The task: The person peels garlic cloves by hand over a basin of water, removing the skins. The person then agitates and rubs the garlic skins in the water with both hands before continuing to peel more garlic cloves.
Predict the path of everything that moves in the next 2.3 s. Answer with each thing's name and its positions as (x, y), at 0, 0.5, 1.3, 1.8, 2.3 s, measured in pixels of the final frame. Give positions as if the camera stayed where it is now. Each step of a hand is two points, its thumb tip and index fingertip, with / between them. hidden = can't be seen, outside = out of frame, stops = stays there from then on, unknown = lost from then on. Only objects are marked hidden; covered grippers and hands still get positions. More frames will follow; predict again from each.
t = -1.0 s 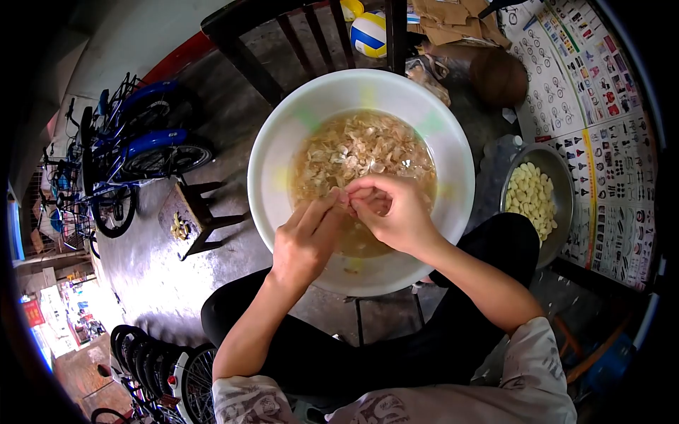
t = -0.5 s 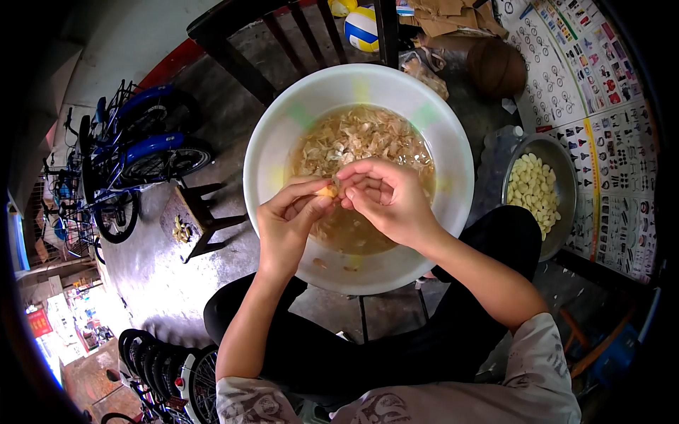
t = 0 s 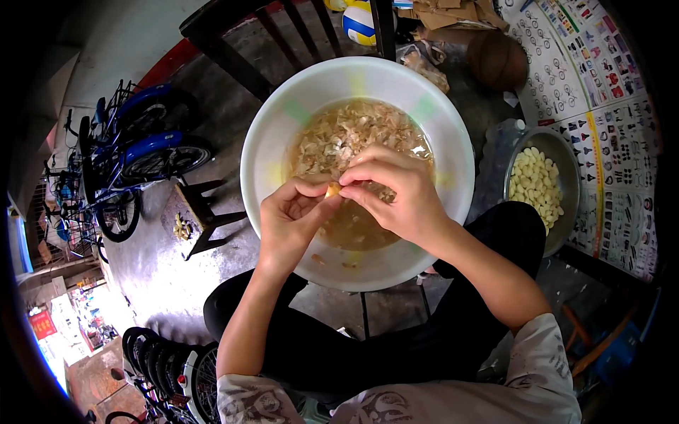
garlic clove with orange-brown skin: (333, 191) (343, 205) (317, 187) (341, 208) (341, 209)
left hand: (332, 199)/(329, 185) (343, 213)/(338, 207) (312, 185)/(308, 170) (349, 219)/(343, 198) (347, 218)/(346, 200)
right hand: (347, 192)/(349, 179) (355, 206)/(360, 199) (352, 202)/(345, 183) (353, 209)/(353, 203) (351, 207)/(352, 197)

